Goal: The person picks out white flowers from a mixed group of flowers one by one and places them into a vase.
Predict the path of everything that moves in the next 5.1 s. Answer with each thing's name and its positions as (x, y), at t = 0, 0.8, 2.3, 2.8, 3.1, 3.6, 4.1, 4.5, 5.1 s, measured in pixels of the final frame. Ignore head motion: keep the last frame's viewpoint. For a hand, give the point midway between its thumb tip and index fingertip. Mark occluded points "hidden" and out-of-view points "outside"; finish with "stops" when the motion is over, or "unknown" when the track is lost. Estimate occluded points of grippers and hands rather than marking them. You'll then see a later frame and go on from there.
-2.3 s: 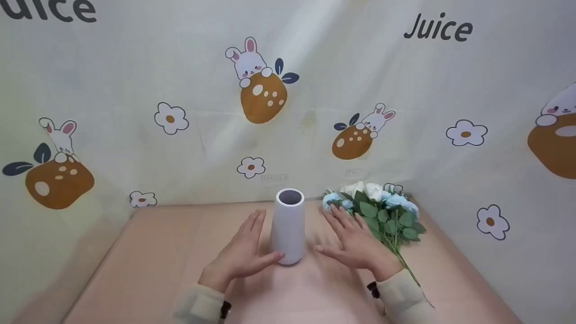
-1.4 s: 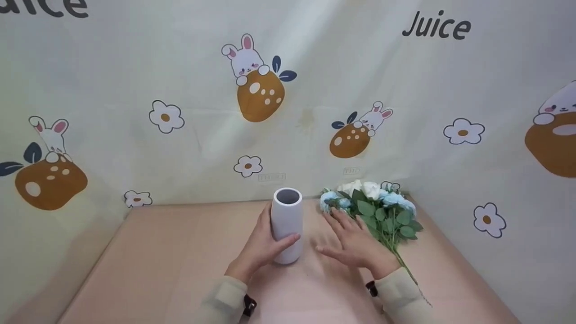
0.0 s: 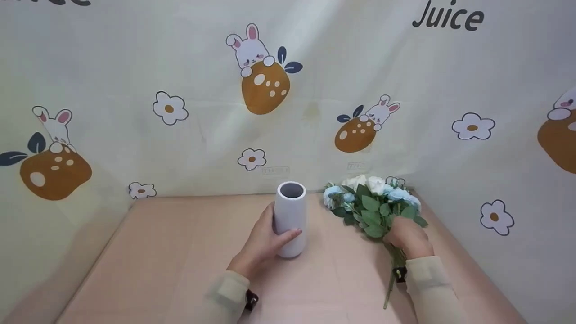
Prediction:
white rose with leafy stem: (370, 199) (368, 198) (366, 199) (368, 193) (365, 191) (353, 191) (349, 182) (347, 176) (348, 169)

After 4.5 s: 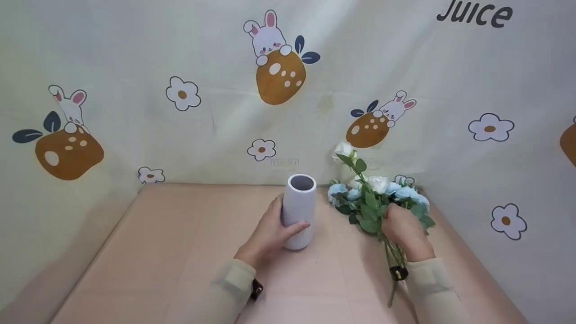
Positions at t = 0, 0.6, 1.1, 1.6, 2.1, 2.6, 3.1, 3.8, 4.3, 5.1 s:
white rose with leafy stem: (359, 171) (360, 164) (359, 161) (359, 158) (360, 151) (365, 140) (366, 131) (363, 112) (340, 98) (404, 139)
right hand: (386, 221) (382, 216) (377, 213) (376, 209) (377, 203) (376, 199) (374, 194) (363, 179) (342, 172) (339, 170)

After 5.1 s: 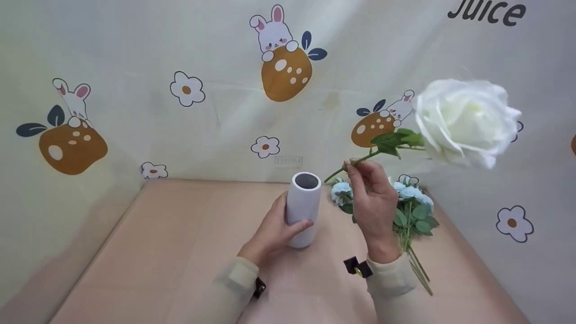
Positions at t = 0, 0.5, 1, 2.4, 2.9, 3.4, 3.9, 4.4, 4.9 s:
white rose with leafy stem: (412, 139) (382, 135) (335, 135) (294, 141) stops
right hand: (345, 169) (325, 175) (310, 183) (314, 183) (316, 182) (319, 182) (330, 180) (359, 188) (381, 194)

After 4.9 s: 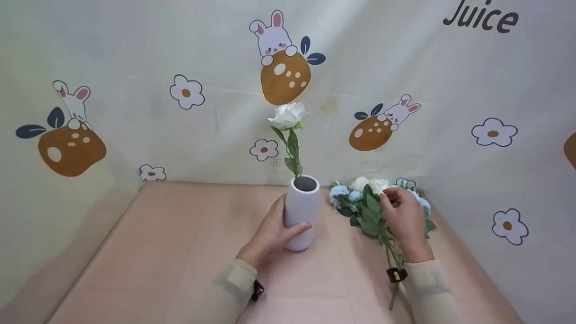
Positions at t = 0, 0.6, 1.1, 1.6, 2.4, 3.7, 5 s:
white rose with leafy stem: (367, 197) (367, 197) (370, 198) (375, 196) (366, 198) (358, 190) (359, 166)
right hand: (379, 197) (383, 239) (383, 243) (384, 239) (384, 239) (380, 227) (371, 208)

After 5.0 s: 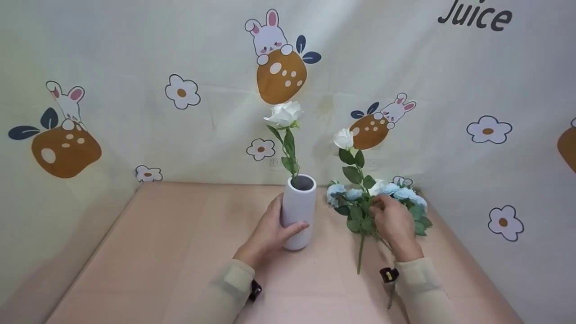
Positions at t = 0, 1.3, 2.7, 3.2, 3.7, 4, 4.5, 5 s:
white rose with leafy stem: (355, 164) (366, 155) (385, 137) (405, 134) (400, 141) (374, 146) (339, 151) (323, 136)
right hand: (368, 207) (365, 193) (356, 174) (349, 170) (336, 174) (324, 176) (309, 185) (306, 185)

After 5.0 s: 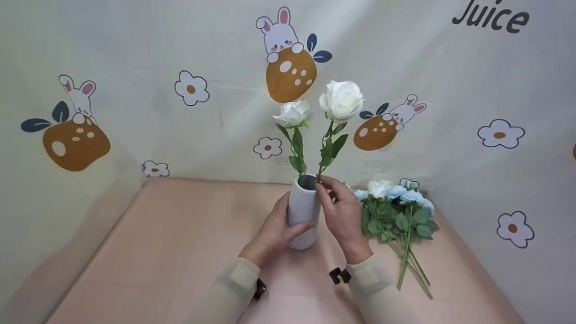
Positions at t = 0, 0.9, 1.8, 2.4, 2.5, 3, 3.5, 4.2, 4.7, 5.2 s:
white rose with leafy stem: (331, 136) (324, 149) (328, 167) stops
right hand: (313, 185) (312, 187) (323, 187) (332, 184) (334, 185) (352, 190) (373, 191) (376, 210) (367, 237) (365, 240)

